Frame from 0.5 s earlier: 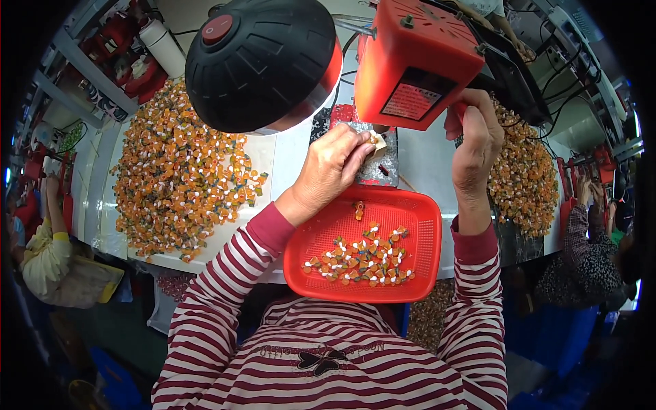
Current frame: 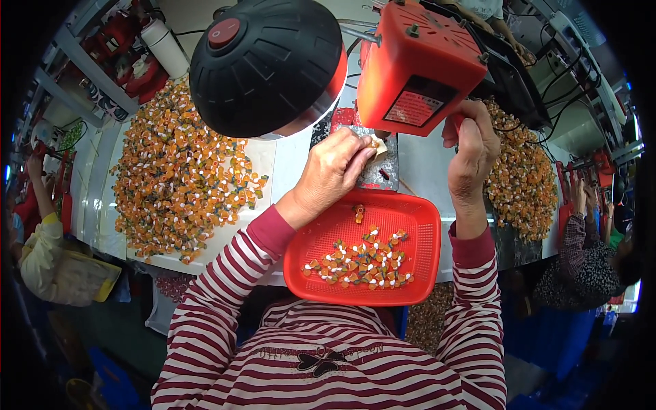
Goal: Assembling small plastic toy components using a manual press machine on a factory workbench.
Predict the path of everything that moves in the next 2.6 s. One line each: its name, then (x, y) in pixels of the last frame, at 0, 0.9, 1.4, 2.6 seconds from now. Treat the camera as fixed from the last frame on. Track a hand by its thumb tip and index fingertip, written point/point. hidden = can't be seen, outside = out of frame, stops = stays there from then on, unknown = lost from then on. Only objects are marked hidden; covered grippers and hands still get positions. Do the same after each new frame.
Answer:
red-handled press lever: (454, 123) (432, 135) (474, 2) (488, 1)
small orange toy piece: (373, 145) (373, 139) (346, 143) hidden
left hand: (368, 152)/(366, 143) (368, 148)/(368, 139) (344, 161)/(344, 148) (257, 143)/(256, 136)
right hand: (467, 120)/(446, 108) (428, 133)/(421, 122) outside (305, 188)/(301, 183)

